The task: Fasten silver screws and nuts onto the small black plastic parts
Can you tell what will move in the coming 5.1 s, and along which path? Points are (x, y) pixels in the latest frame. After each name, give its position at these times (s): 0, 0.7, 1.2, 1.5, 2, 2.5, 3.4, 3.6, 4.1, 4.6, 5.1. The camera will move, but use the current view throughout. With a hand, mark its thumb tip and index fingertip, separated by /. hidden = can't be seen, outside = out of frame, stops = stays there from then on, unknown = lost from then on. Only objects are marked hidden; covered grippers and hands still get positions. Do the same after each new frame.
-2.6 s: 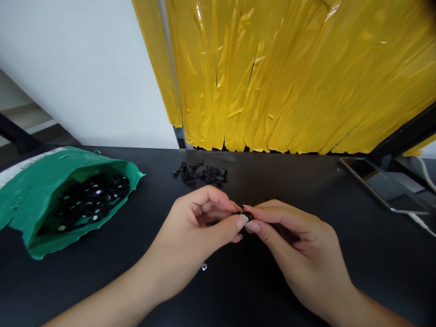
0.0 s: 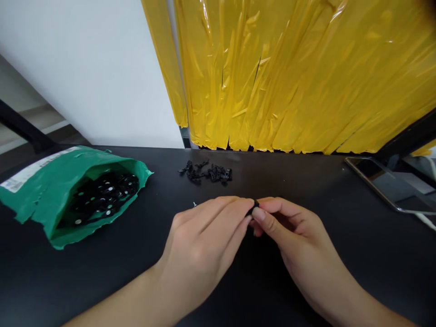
small black plastic part with cord: (253, 207) (252, 205) (252, 208) (253, 208) (251, 200) (257, 212) (270, 221) (265, 207) (254, 210) (256, 217) (260, 220)
left hand: (240, 222)/(254, 209) (237, 217)/(254, 207) (240, 215)/(248, 208) (243, 213)/(250, 209) (243, 208)/(249, 200) (248, 216)/(257, 206) (254, 212)/(263, 204) (259, 206)/(261, 223) (258, 205)/(255, 209) (260, 209)/(263, 220) (259, 214)/(259, 217)
right hand: (250, 211)/(250, 218) (254, 212)/(249, 212) (261, 216)/(257, 217) (265, 217)/(258, 213) (257, 209)/(259, 202) (262, 219)/(259, 210) (270, 223)/(273, 229) (268, 213)/(267, 219) (259, 216)/(258, 217) (260, 221)/(256, 216) (269, 224)/(267, 221)

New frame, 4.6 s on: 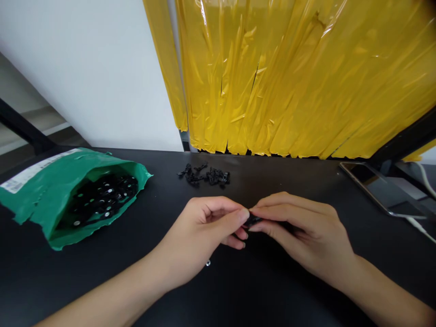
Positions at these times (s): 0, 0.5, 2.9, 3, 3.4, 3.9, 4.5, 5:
small black plastic part with cord: (251, 220) (255, 223) (261, 239) (261, 236) (260, 236) (260, 237) (255, 233) (251, 229)
left hand: (255, 212)/(258, 222) (254, 217)/(254, 220) (250, 250)/(253, 245) (246, 240)/(251, 238) (248, 237)/(262, 238) (249, 242)/(262, 252) unknown
right hand: (256, 224)/(251, 219) (264, 227)/(261, 223) (276, 242)/(263, 244) (276, 239)/(264, 240) (272, 239)/(263, 235) (279, 236)/(265, 234) (272, 251)/(262, 244) (253, 231)/(246, 229)

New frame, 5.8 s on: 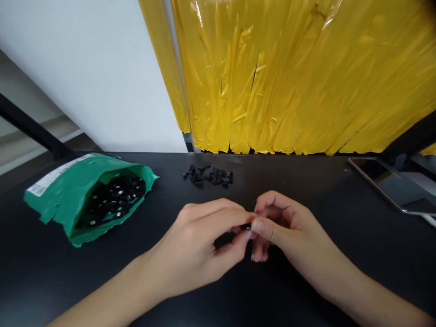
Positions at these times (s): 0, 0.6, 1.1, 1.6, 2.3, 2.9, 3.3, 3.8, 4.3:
small black plastic part: hidden hidden hidden hidden (201, 168) (211, 178) (221, 191) (227, 192) (236, 209)
short black cord loop: hidden hidden hidden (251, 223) (251, 223) (253, 212) (262, 197) (267, 203) (250, 208)
left hand: (247, 231)/(260, 229) (119, 193)/(125, 186) (114, 198)/(127, 191) (158, 188)/(165, 176) (197, 181)/(200, 177) (209, 177)/(209, 176) (222, 185)/(230, 187) (236, 196)/(230, 184) (246, 206)/(243, 198)
right hand: (246, 224)/(256, 220) (244, 209)/(244, 223) (242, 221)/(243, 239) (255, 208)/(261, 206) (258, 225)/(255, 224) (263, 209)/(259, 217) (270, 204)/(251, 188) (266, 205)/(248, 203) (260, 211)/(247, 211)

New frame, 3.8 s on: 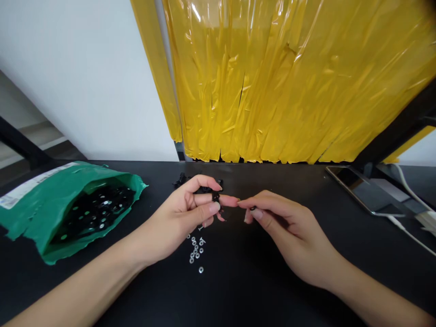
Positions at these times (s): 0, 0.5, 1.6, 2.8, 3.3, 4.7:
small black plastic part: (216, 199) (225, 216) (233, 225) (234, 222) stops
short black cord loop: (251, 208) (237, 213) (238, 219) hidden hidden hidden
left hand: (224, 203)/(219, 192) (235, 213)/(232, 205) (240, 237)/(244, 217) (235, 222)/(240, 220) (229, 224)/(236, 223) (235, 223)/(236, 219)
right hand: (252, 211)/(235, 209) (248, 218)/(235, 218) (243, 222)/(231, 221) (239, 220)/(231, 218) (237, 223)/(232, 217) (239, 228)/(243, 245)

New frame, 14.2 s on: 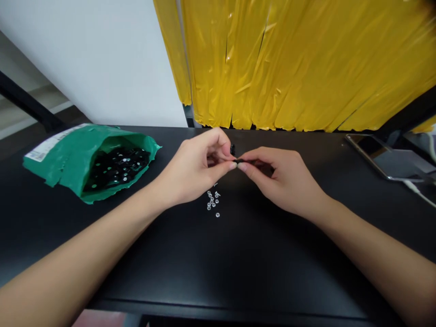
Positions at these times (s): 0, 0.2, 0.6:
small black plastic part: (238, 162) (240, 159) (227, 140)
left hand: (238, 167)/(226, 159) (241, 164)/(230, 155) (228, 142)/(218, 139)
right hand: (241, 167)/(236, 165) (241, 163)/(239, 162) (227, 193)/(217, 188)

